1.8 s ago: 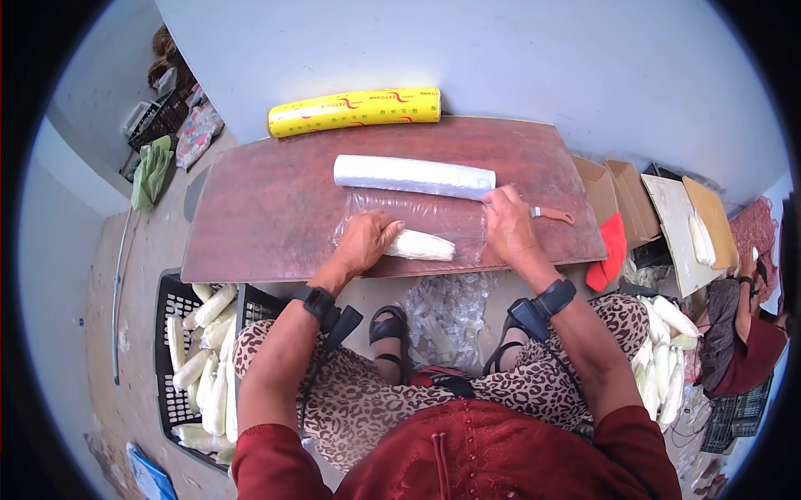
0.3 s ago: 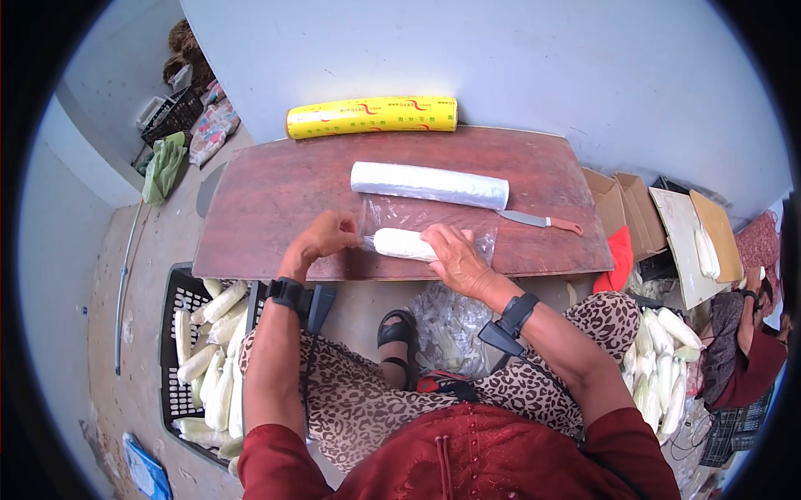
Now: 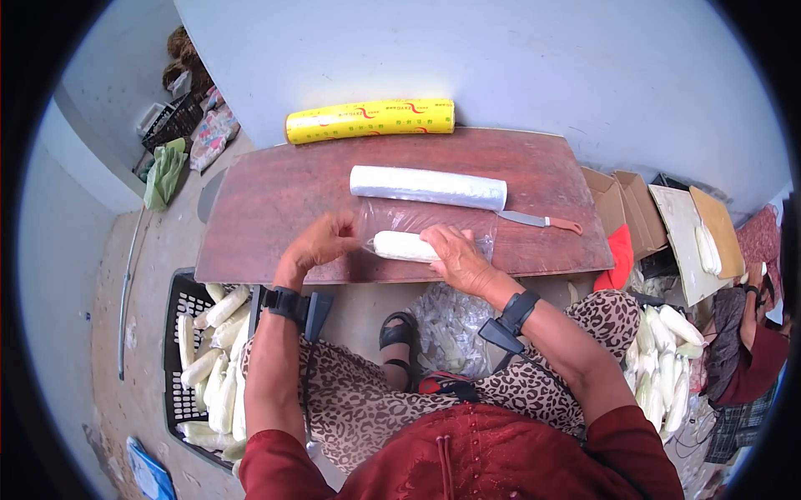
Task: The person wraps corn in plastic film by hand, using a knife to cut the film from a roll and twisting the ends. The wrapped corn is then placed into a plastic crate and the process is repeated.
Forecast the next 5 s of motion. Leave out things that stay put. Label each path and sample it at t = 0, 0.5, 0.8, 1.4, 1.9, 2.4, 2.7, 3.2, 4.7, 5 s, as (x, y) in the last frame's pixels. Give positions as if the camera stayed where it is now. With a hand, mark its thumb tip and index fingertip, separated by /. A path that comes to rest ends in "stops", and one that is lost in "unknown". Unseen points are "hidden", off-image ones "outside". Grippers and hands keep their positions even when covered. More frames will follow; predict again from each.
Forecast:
white corn cob: (414, 247) (414, 248) (414, 249) (418, 249) (422, 245) (421, 241) (420, 242) (427, 242) (422, 231) (421, 230)
left hand: (358, 245)/(350, 244) (342, 249)/(339, 240) (343, 242)/(341, 247) (335, 219)/(335, 212) (417, 266)/(421, 230) (395, 258)/(390, 223) (390, 256)/(379, 229) (396, 249)/(399, 212) (405, 250)/(400, 222) (357, 234)/(356, 222)
right hand: (436, 263)/(425, 238) (437, 266)/(424, 239) (437, 265)/(426, 240) (437, 267)/(426, 242) (433, 265)/(427, 235) (439, 262)/(447, 241) (457, 261)/(462, 240) (519, 227)/(510, 211) (447, 250)/(446, 227) (448, 247)/(447, 226)

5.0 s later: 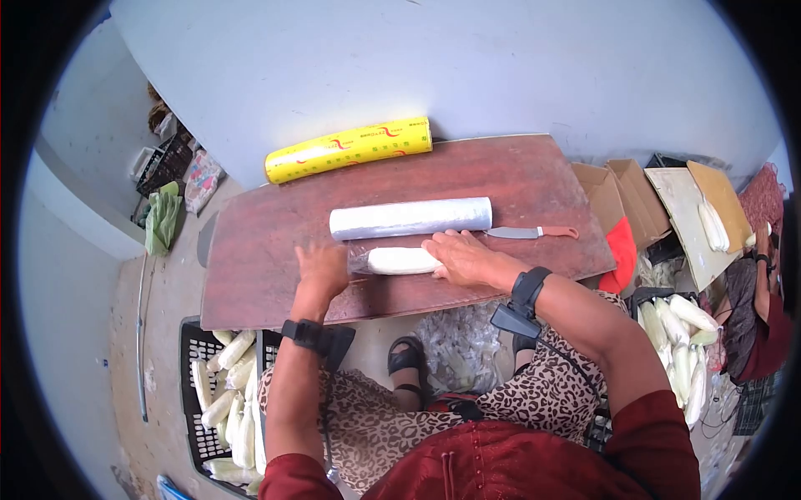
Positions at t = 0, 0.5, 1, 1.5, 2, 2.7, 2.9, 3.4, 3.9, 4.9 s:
knife with orange-red handle: (534, 231) (534, 231) (534, 231) (534, 231) (534, 231) (534, 231) (534, 231) (527, 240) (543, 234) (382, 243)
left hand: (345, 274)/(343, 260) (412, 278)/(410, 245) (411, 279)/(408, 249) (409, 281)/(405, 248) (386, 286)/(368, 265) (406, 275)/(409, 241) (406, 274)/(407, 244) (404, 274)/(407, 246) (396, 279)/(405, 250) (390, 291)/(404, 255)
right hand: (437, 276)/(433, 254) (438, 272)/(429, 249) (427, 231)/(427, 216) (432, 274)/(422, 250) (429, 273)/(422, 252) (429, 267)/(423, 247) (445, 265)/(443, 251) (536, 227)/(523, 213) (560, 233)/(557, 228) (399, 244)/(405, 241)

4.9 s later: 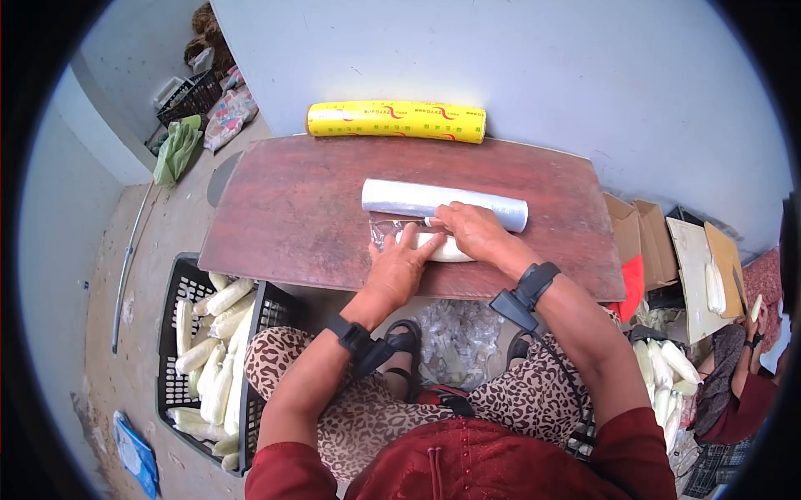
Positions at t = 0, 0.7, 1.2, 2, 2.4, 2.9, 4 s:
white corn cob: (437, 246) (449, 246) (450, 246) (451, 240) (453, 246) (447, 267) (459, 330)
knife with orange-red handle: (423, 220) (475, 223) (597, 259) (547, 248) stops
left hand: (417, 270)/(440, 237) (418, 269)/(440, 236) (433, 264)/(445, 230) (457, 264)/(451, 228) (458, 267)/(450, 238) (453, 287)/(446, 255) (470, 306)/(472, 329)
right hand: (440, 225)/(445, 224) (496, 227)/(494, 226) (615, 267)/(612, 262) (507, 219)/(509, 195) (486, 218)/(487, 196) (486, 217)/(484, 191) (483, 214)/(483, 187)

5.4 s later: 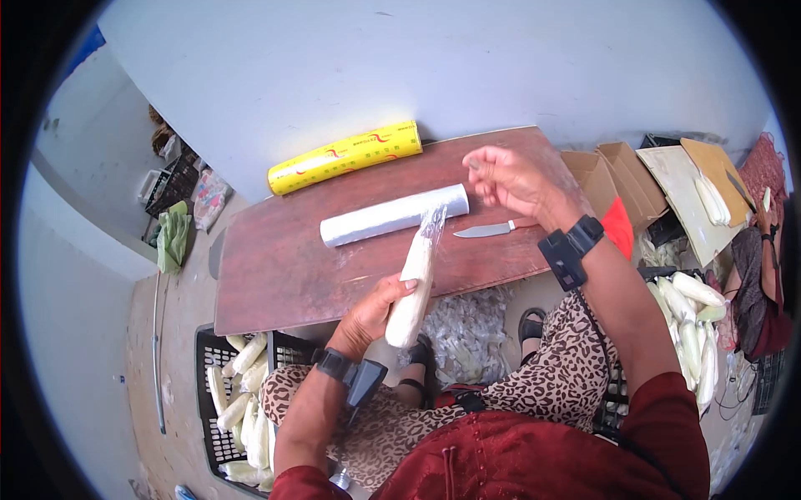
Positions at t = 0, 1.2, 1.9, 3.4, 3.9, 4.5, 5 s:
left hand: (414, 279)/(431, 286) (440, 284)/(439, 261) (439, 275)/(443, 261) (431, 272)/(430, 259) (398, 243)/(433, 246) (407, 233)/(425, 262) (427, 249)/(431, 273)
right hand: (473, 159)/(467, 164) (435, 225)/(434, 223) (434, 231)/(428, 229) (433, 226)/(430, 220) (434, 230)/(427, 221) (424, 227)/(426, 209) (430, 239)/(435, 240)

